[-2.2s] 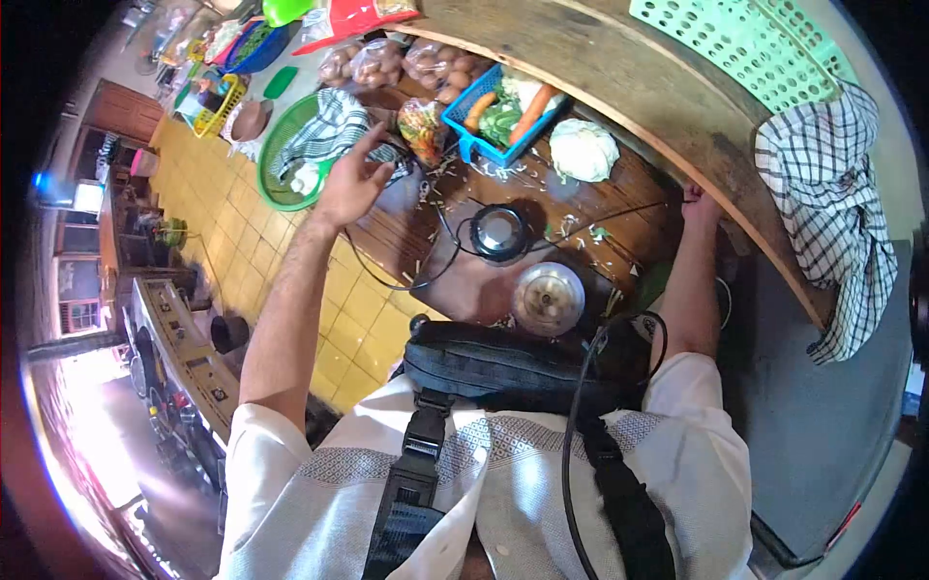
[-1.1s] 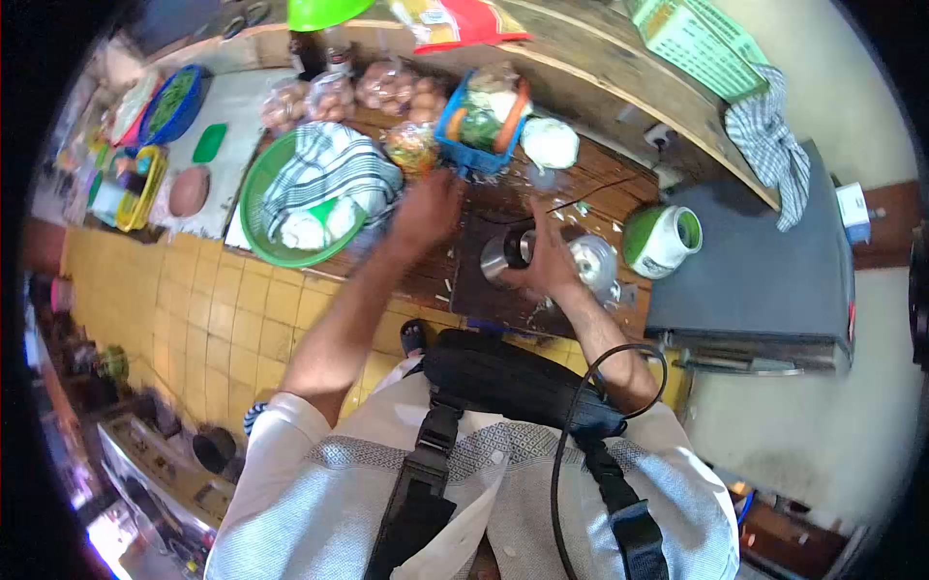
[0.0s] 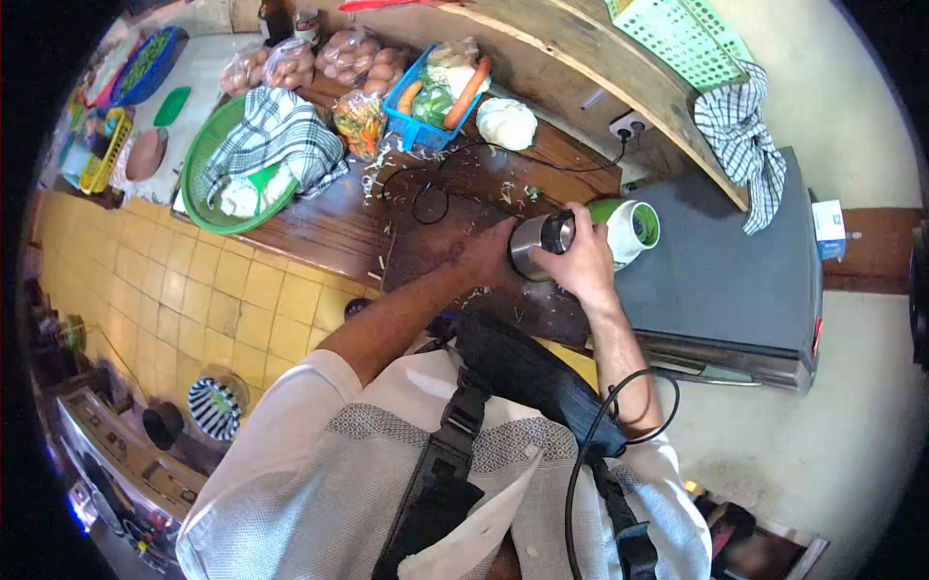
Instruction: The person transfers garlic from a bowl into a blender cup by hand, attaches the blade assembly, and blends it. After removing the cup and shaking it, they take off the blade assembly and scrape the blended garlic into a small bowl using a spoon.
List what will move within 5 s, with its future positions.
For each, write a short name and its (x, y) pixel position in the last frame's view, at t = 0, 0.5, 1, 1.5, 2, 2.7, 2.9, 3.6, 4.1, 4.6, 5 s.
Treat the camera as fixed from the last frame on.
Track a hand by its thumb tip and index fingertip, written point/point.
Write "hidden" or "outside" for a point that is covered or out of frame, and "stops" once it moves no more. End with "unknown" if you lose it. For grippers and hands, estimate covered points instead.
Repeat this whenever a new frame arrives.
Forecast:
steel and black chopper motor unit: (541, 244) (537, 246) (538, 245) (533, 243) (535, 242) (534, 242) (533, 244) (551, 244) (563, 247) (540, 255) (532, 255)
clear chopper cup with garlic: (509, 252) (508, 255) hidden hidden hidden hidden hidden (518, 250) (557, 276) (509, 262) (499, 260)
left hand: (526, 282)/(521, 223) (520, 286)/(520, 218) (520, 282)/(520, 220) (522, 282)/(516, 215) (521, 282)/(519, 215) (521, 284)/(517, 214) (522, 283)/(517, 213) (525, 270)/(528, 201) (565, 269)/(577, 195) (531, 282)/(521, 215) (476, 305)/(470, 248)
right hand: (538, 250)/(571, 203) (551, 270)/(544, 208) (536, 252)/(572, 204) (534, 246)/(559, 200) (545, 265)/(545, 206) (533, 248)/(561, 204) (531, 247)/(562, 205) (581, 253)/(606, 229) (569, 290)/(565, 284) (540, 209)/(548, 214) (536, 209)/(548, 211)

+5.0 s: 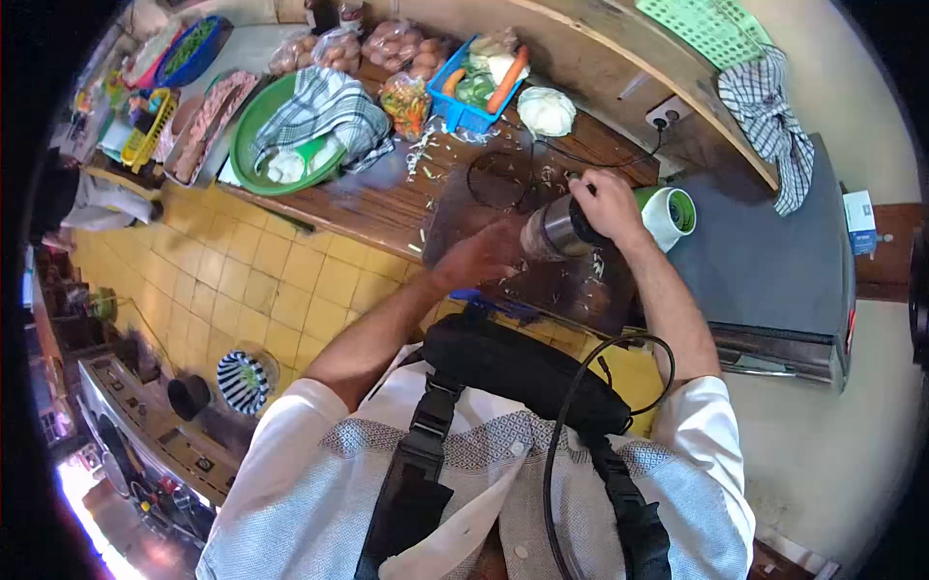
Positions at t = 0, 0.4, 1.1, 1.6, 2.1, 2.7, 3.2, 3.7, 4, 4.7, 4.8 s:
steel and black chopper motor unit: (569, 226) (570, 225) (571, 226) (571, 226) (572, 226) (571, 227) (572, 226) (573, 227) (568, 224) (625, 220) (647, 227)
clear chopper cup with garlic: (539, 236) (539, 236) (539, 236) (539, 236) (539, 236) (539, 236) (539, 236) (539, 236) (539, 236) (551, 230) (558, 230)
left hand: (513, 271)/(509, 219) (365, 338)/(361, 337) (351, 354)/(347, 351) (344, 364)/(340, 361) (351, 358)/(347, 354) (349, 361)/(344, 359) (350, 360)/(345, 357) (349, 361)/(344, 356) (353, 354)/(350, 348) (544, 246)/(552, 208) (558, 234)/(553, 202)
right hand: (573, 179)/(585, 184) (571, 179)/(586, 185) (574, 180)/(589, 187) (574, 180)/(589, 187) (575, 180)/(591, 188) (574, 180)/(590, 189) (574, 180)/(589, 188) (574, 180)/(588, 188) (571, 183)/(587, 180) (645, 217)/(651, 194) (677, 228)/(667, 209)

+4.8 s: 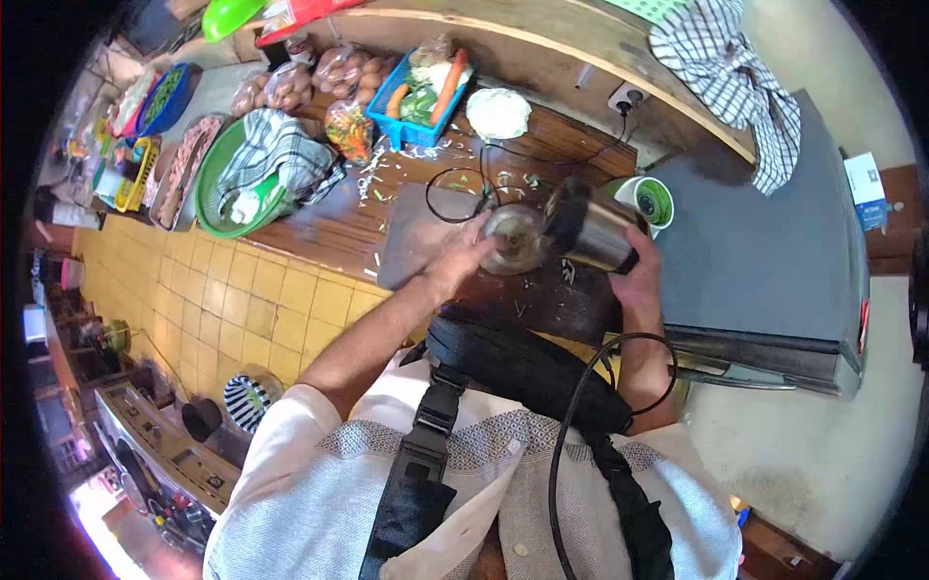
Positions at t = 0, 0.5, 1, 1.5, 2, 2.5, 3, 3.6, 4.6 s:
steel and black chopper motor unit: (594, 228) (616, 247) (607, 241) (502, 234) (494, 235) (481, 241) (476, 240) (493, 241) (493, 238)
clear chopper cup with garlic: (511, 239) (504, 258) (500, 249) (470, 252) (484, 252) hidden hidden hidden hidden
left hand: (499, 246)/(494, 211) (497, 265)/(485, 243) (487, 266)/(487, 245) (498, 266)/(479, 206) (501, 272)/(474, 209) (501, 270)/(470, 211) (496, 271)/(472, 213) (511, 273)/(486, 215) (496, 270)/(479, 214)
right hand: (629, 225)/(620, 203) (663, 252)/(633, 234) (652, 243)/(630, 225) (517, 247)/(518, 185) (488, 233)/(508, 183) (505, 263)/(470, 216) (484, 250)/(480, 194) (521, 262)/(482, 217) (480, 212)/(504, 193)

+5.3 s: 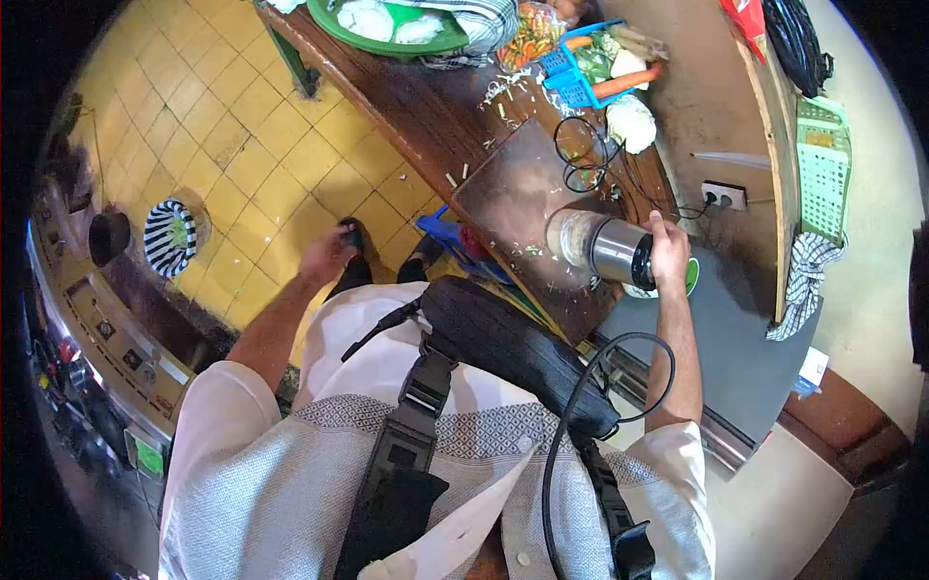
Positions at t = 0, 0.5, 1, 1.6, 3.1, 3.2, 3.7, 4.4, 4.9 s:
steel and black chopper motor unit: (624, 252) (625, 252) (625, 252) (626, 253) (638, 257) (630, 251) (631, 252) (655, 265) (622, 252)
clear chopper cup with garlic: (573, 236) (573, 236) (573, 236) (573, 236) (573, 236) (573, 236) (576, 238) (591, 243) (577, 239)
left hand: (353, 248)/(342, 230) (319, 260)/(313, 249) (326, 260)/(321, 250) (346, 241)/(339, 232) (410, 233)/(407, 227) (393, 245)/(387, 240) (357, 270)/(349, 265) (361, 252)/(355, 246) (513, 245)/(515, 226)
right hand: (655, 207)/(653, 227) (654, 207)/(650, 222) (655, 207)/(653, 226) (660, 210)/(655, 228) (687, 243)/(687, 226) (650, 264)/(672, 225) (640, 266)/(670, 230) (661, 282)/(694, 251) (630, 272)/(656, 229)

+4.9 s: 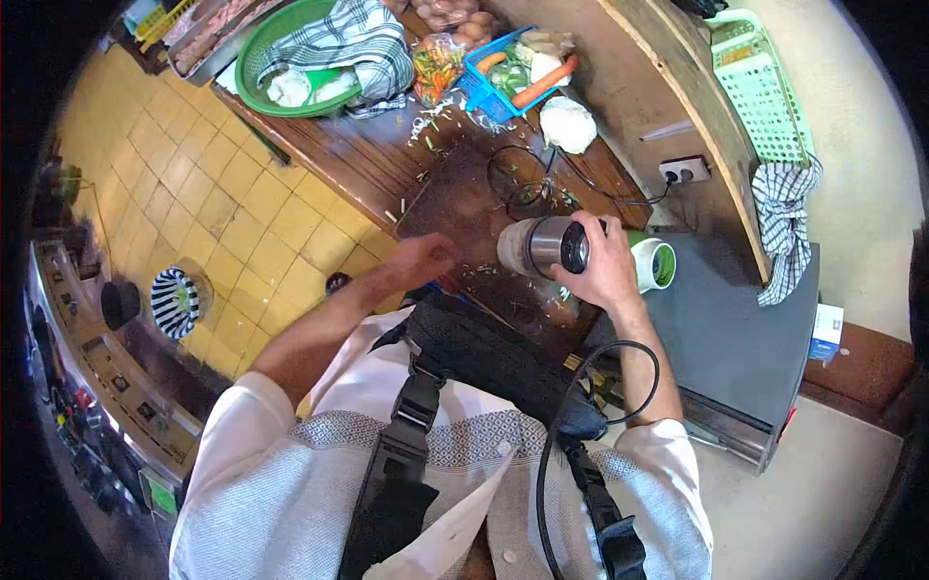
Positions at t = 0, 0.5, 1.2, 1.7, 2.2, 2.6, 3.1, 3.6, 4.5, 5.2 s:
steel and black chopper motor unit: (556, 246) (564, 246) (562, 247) (566, 246) (565, 247) (566, 250) (566, 250) (574, 250) (585, 250) (389, 48)
clear chopper cup with garlic: (515, 246) (528, 250) hidden hidden hidden hidden (538, 253) stops
black power plug and cord: (671, 177) (671, 177) (671, 177) (671, 177) (671, 177) (671, 177) (671, 177) (671, 177) (657, 182) (714, 317)
left hand: (450, 264)/(452, 246) (541, 273)/(547, 210) (536, 276)/(543, 212) (537, 276)/(541, 213) (541, 275)/(546, 211) (525, 265)/(524, 214) (349, 285)/(344, 276) (362, 264)/(359, 256) (588, 275)/(633, 241) (247, 103)/outside
right hand: (565, 264)/(579, 212) (568, 260)/(590, 212) (580, 196)/(587, 215) (567, 249)/(597, 207) (585, 192)/(590, 217) (587, 192)/(590, 214) (584, 192)/(590, 214) (629, 191)/(614, 202) (656, 175)/(655, 172) (684, 275)/(715, 234)

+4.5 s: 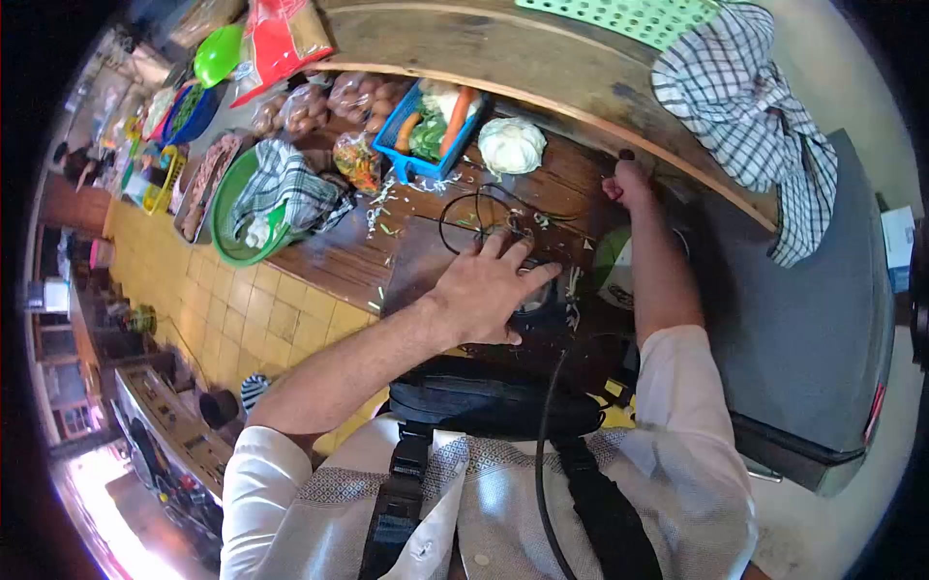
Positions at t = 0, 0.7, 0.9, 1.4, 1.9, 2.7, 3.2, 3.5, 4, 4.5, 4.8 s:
steel and black chopper motor unit: (528, 284) (210, 251) (169, 317) (158, 434) (127, 461) (178, 550) (170, 553) (166, 548) (151, 510) (184, 504) (185, 522)
black power plug and cord: (626, 157) (450, 377) (238, 408) (225, 439) (218, 459) (273, 529) (224, 500) (211, 496) (173, 536) (146, 479) (163, 472)
left hand: (511, 320)/(552, 260) (143, 349)/(155, 255) (119, 407)/(121, 334) (129, 499)/(104, 413) (142, 532)/(109, 490) outside/(160, 571) outside/(151, 566) outside/(145, 558) (165, 542)/(143, 543) (177, 547)/(145, 499) (170, 556)/(143, 515)
right hand: (620, 149)/(624, 145) (375, 356)/(372, 293) (228, 419)/(214, 396) (201, 431)/(175, 395) (218, 456)/(221, 444) (252, 483)/(253, 475) (198, 483)/(205, 482) (192, 485)/(194, 483) (174, 530)/(168, 530) (150, 485)/(142, 474) (160, 469)/(165, 469)

